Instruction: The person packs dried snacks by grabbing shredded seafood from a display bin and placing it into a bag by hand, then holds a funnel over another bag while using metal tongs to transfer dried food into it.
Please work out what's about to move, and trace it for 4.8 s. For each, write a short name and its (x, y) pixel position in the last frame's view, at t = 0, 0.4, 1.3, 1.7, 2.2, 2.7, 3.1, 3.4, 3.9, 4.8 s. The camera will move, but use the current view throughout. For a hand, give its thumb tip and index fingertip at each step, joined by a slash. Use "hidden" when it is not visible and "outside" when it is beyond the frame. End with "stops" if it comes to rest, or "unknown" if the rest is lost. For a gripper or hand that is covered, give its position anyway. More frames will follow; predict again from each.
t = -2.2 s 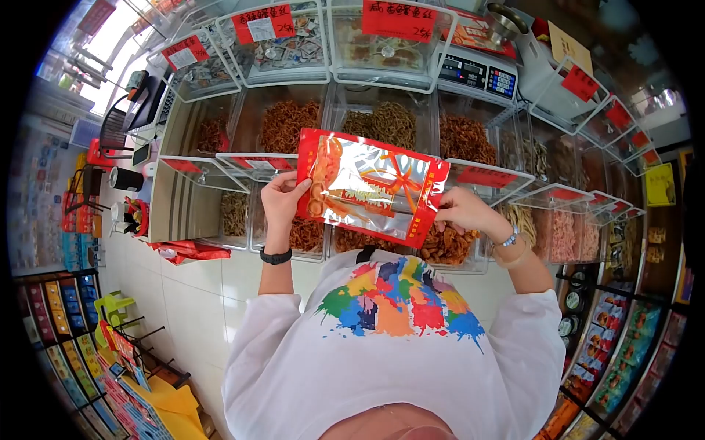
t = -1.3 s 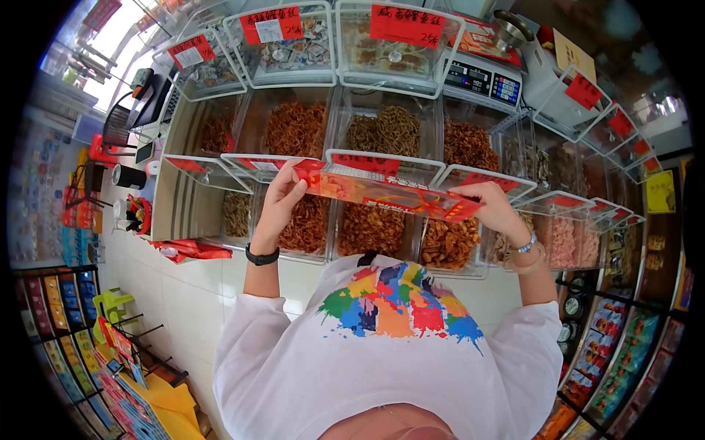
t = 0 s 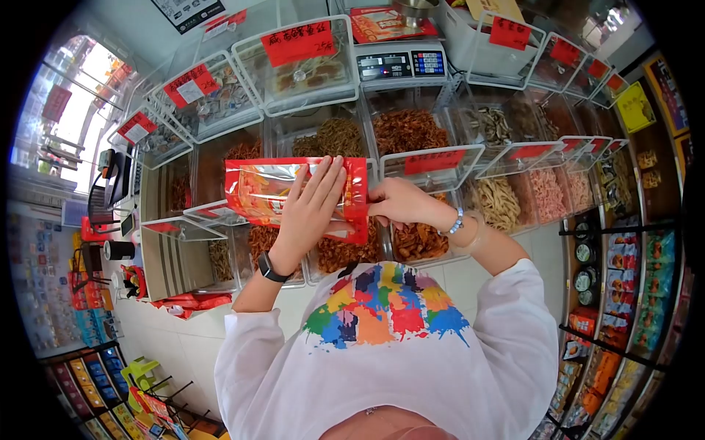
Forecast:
red plastic snack bag with clear window: (292, 198) (331, 210) (319, 185) (327, 168) (345, 157) (375, 198) (365, 239) (347, 262) (267, 286) hidden
stainless steel wide-mouth funnel: (412, 9) (412, 9) outside (413, 4) (424, 7) (435, 119) (425, 173) (375, 188) (257, 229) hidden
metal tongs with red handles: hidden (393, 210) outside outside outside (443, 50) (445, 95) (393, 108) (235, 148) (243, 164)
left hand: (348, 226)/(345, 171) (357, 224)/(354, 187) (300, 181)/(295, 173) (317, 160)/(309, 157) (339, 158)/(328, 131) (390, 196)/(357, 150) (380, 236)/(357, 189) (354, 243)/(331, 201) (272, 271)/(246, 226) unknown
right hand: (365, 210)/(375, 220) (417, 211)/(421, 211) (427, 3)/(442, 8) (434, 6)/(443, 5) (462, 21)/(460, 15) (468, 126)/(456, 110) (466, 159)/(459, 138) (420, 173)/(413, 154) (274, 205)/(270, 189) (255, 171)/(241, 149)

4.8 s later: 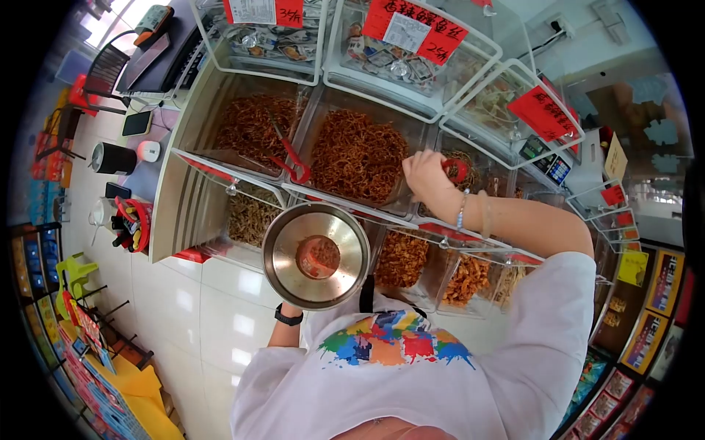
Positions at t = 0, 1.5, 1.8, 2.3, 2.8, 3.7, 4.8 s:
red plastic snack bag with clear window: hidden hidden (317, 248) (317, 287) (285, 254) (311, 269) (308, 273)
stainless steel wide-mouth funnel: hidden hidden (326, 229) (328, 220) (354, 231) (372, 270) (376, 278)
metal tongs with red handles: (410, 176) (400, 171) (445, 150) (473, 147) (484, 248) (502, 323) (447, 346)
clump of orange shredded dried seafood: hidden (349, 180) (382, 154) (383, 129) (361, 248) (399, 334) (379, 351)
right hand: (418, 194)/(423, 162) (408, 183)/(431, 168) (459, 164)/(489, 150) (500, 168)/(524, 155) (501, 268)/(539, 237) (530, 332)/(552, 324) (471, 362)/(488, 349)

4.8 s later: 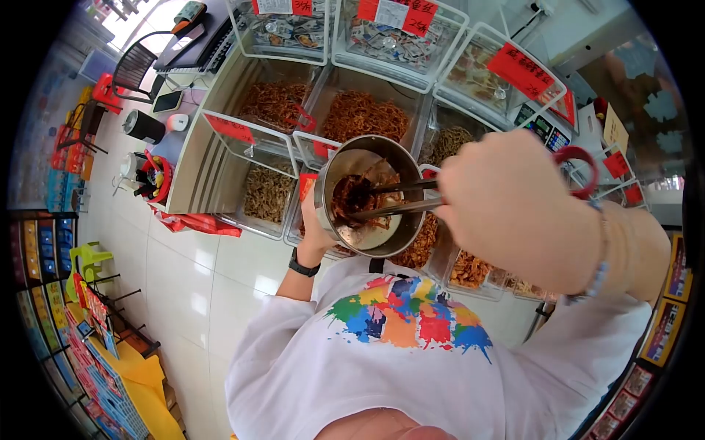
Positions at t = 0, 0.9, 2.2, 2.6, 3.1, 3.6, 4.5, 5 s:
red plastic snack bag with clear window: (307, 187) hidden hidden hidden hidden hidden hidden (582, 262)
stainless steel wide-mouth funnel: (369, 196) (367, 201) (324, 204) (325, 181) (327, 167) (353, 188) (500, 257) (599, 204)
metal tongs with red handles: (424, 197) (403, 170) (389, 118) (431, 100) (434, 140) (383, 151) (587, 281) (650, 263)
left hand: (357, 215)/(339, 177) (361, 226)/(346, 186) (322, 216)/(308, 197) (330, 205)/(307, 178) (331, 193)/(315, 168) (353, 213)/(337, 177) (493, 273)/(486, 244) (592, 237)/(593, 209)
right hand: (455, 220)/(470, 203) (382, 208)/(377, 197) (399, 122)/(400, 122) (450, 110)/(462, 106) (474, 150)/(481, 135) (360, 182)/(361, 183) (599, 281)/(600, 279) (641, 297)/(647, 289)

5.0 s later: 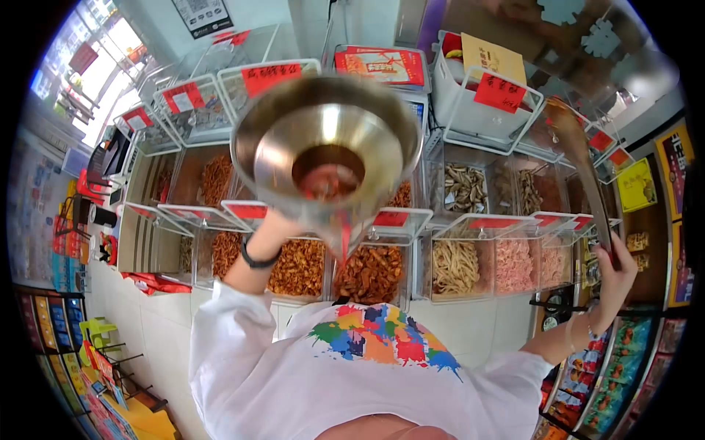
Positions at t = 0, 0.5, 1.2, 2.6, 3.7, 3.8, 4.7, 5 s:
red plastic snack bag with clear window: (343, 242) (386, 36) (379, 46) (223, 142) (131, 244) (134, 245) (141, 232) (145, 229)
stainless steel wide-mouth funnel: (327, 154) outside (373, 3) (284, 182) (154, 233) (157, 233) (167, 235) (171, 232)
metal tongs with red handles: (589, 187) (560, 223) (541, 203) (401, 176) (164, 174) (181, 163) (142, 213) (160, 206)
left hand: (339, 202)/(331, 165) (394, 9)/outside (390, 25)/(361, 8) (271, 186)/(244, 150) (153, 243)/(140, 234) (156, 244)/(143, 236) (160, 242)/(151, 232) (162, 236)/(155, 226)
right hand: (596, 252)/(606, 233) (551, 256)/(553, 250) (547, 228)/(523, 222) (492, 211)/(514, 155) (174, 182)/(178, 163) (194, 171)/(200, 155) (148, 213)/(145, 203) (151, 220)/(151, 216)

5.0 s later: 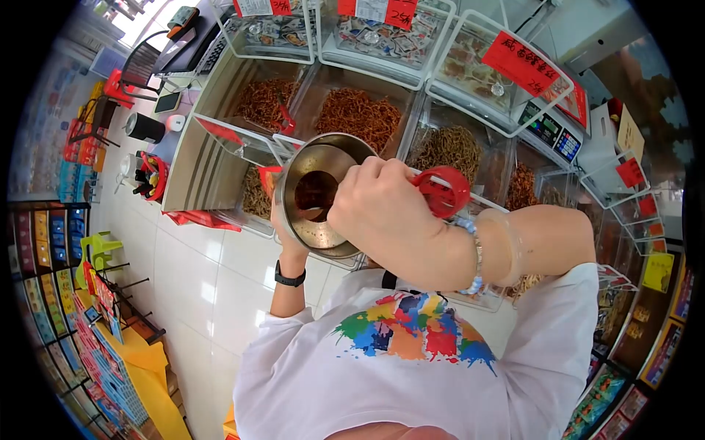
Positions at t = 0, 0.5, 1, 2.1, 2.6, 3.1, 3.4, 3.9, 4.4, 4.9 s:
red plastic snack bag with clear window: (270, 179) (254, 179) hidden (274, 168) hidden hidden hidden (260, 185) (279, 189) hidden
stainless steel wide-mouth funnel: (328, 196) (310, 183) (291, 178) (328, 179) (302, 170) (294, 178) (297, 182) (321, 183) (338, 194) (304, 187)
metal tongs with red handles: (424, 189) (395, 179) (419, 112) (422, 175) (426, 165) (447, 101) (415, 110) (423, 205) (432, 205) (431, 207)
left hand: (308, 199)/(293, 177) (278, 193)/(276, 176) (291, 195)/(261, 177) (318, 194)/(298, 172) (295, 184)/(279, 166) (297, 190)/(277, 173) (296, 195)/(275, 178) (309, 197)/(286, 177) (332, 208)/(306, 183) (306, 207)/(277, 187)
right hand: (380, 202)/(383, 195) (445, 178)/(449, 175) (437, 130)/(451, 111) (388, 182)/(393, 175) (469, 182)/(483, 169) (485, 128)/(497, 109) (436, 128)/(441, 110) (483, 221)/(491, 204) (393, 213)/(397, 204) (474, 219)/(479, 210)

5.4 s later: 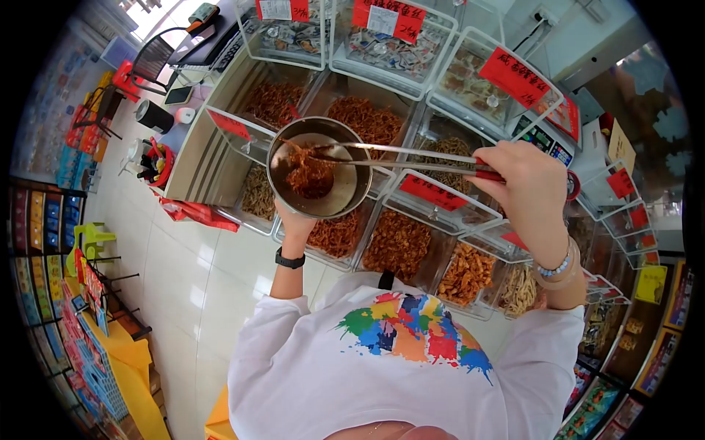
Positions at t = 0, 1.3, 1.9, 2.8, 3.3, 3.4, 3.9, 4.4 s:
red plastic snack bag with clear window: hidden (321, 213) (518, 226) (585, 106) (584, 103) (581, 102) (582, 101) (614, 154)
stainless steel wide-mouth funnel: (318, 168) (321, 214) (514, 198) (597, 66) (599, 67) (598, 65) (600, 67) (621, 73)
metal tongs with red handles: (435, 161) (384, 141) hidden hidden hidden hidden hidden (542, 159)
left hand: (325, 192)/(295, 168) (342, 224)/(321, 205) (537, 234)/(527, 198) (599, 93)/(591, 71) (602, 94)/(581, 56) (597, 93)/(577, 53) (602, 94)/(589, 60) (621, 140)/(604, 67)
right hand: (476, 181)/(485, 163) (404, 152)/(414, 124) (554, 230)/(564, 208) (576, 264)/(575, 265) (629, 132)/(627, 123) (631, 106)/(623, 99) (631, 103)/(616, 99) (591, 140)/(590, 132)

